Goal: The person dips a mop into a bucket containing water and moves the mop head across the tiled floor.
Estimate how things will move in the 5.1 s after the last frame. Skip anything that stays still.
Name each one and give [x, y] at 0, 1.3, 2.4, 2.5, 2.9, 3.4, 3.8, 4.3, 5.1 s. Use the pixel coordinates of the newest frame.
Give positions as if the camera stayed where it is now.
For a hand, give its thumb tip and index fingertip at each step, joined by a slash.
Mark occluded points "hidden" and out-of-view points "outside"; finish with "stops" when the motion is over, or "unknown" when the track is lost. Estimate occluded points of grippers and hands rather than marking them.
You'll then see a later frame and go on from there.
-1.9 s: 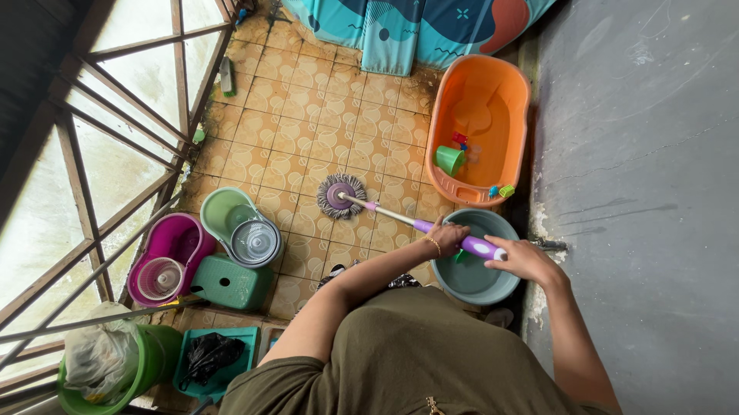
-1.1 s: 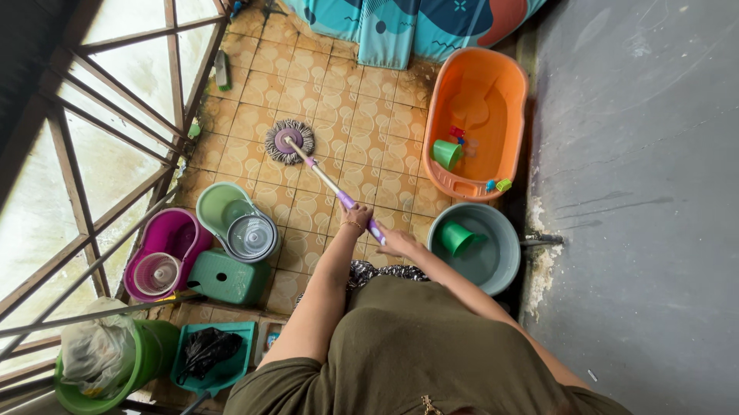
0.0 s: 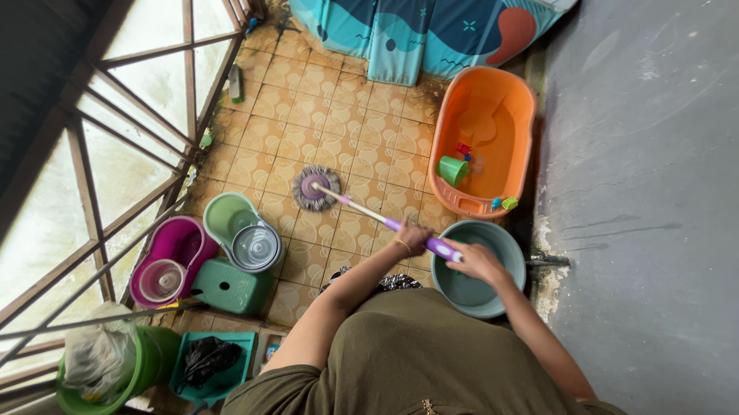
spin mop with purple handle: [361, 209] [381, 227] [363, 223] [375, 235] [350, 222] [304, 189] [353, 227] [335, 213] [322, 209]
left hand: [424, 246]/[432, 236] [448, 269]/[455, 257] [433, 264]/[433, 254] [447, 271]/[446, 260] [416, 263]/[415, 253] [353, 228]/[356, 216] [424, 257]/[427, 248] [400, 242]/[398, 239] [389, 245]/[393, 234]
right hand: [448, 266]/[443, 238] [470, 287]/[469, 259] [451, 283]/[448, 254] [467, 289]/[464, 257] [430, 283]/[425, 253] [364, 256]/[362, 225] [445, 279]/[436, 248] [418, 274]/[409, 244] [411, 268]/[400, 239]

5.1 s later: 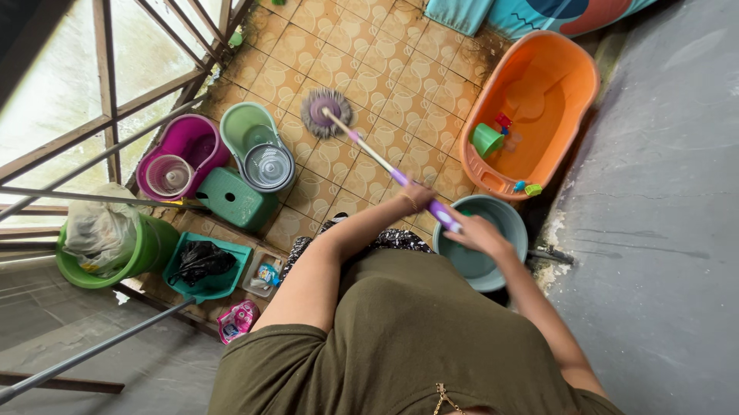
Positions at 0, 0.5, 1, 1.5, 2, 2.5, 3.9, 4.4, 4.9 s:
spin mop with purple handle: [371, 152] [373, 167] [312, 105] [381, 158] [408, 172] [392, 101] [420, 115] [459, 218] [447, 155]
left hand: [426, 207]/[433, 197] [434, 222]/[438, 215] [350, 147]/[355, 140] [436, 217]/[442, 213] [447, 241]/[456, 236] [414, 154]/[422, 146] [432, 176]/[440, 169] [486, 291]/[490, 287] [457, 220]/[461, 217]
right hand: [449, 236]/[445, 204] [455, 249]/[453, 219] [360, 179]/[363, 152] [458, 246]/[462, 216] [464, 273]/[471, 248] [416, 189]/[428, 164] [429, 207]/[442, 187] [507, 337]/[521, 311] [457, 251]/[472, 231]

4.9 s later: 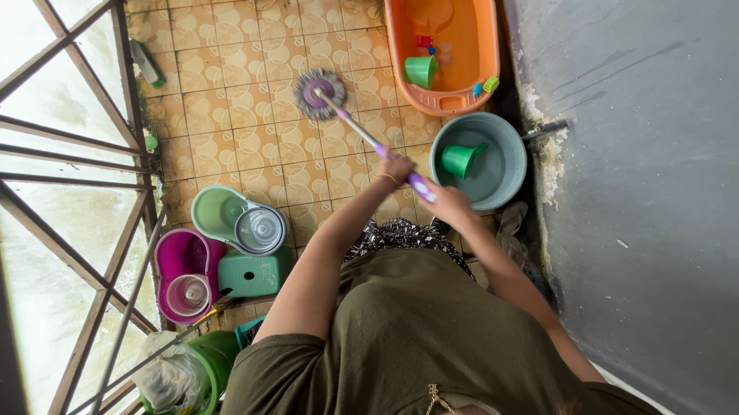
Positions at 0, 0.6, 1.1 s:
spin mop with purple handle: [358, 129] [368, 131] [394, 169]
left hand: [410, 172]/[412, 168] [425, 181]/[426, 177] [456, 226]/[455, 221]
right hand: [421, 201]/[423, 175] [435, 214]/[435, 185] [479, 258]/[480, 227]

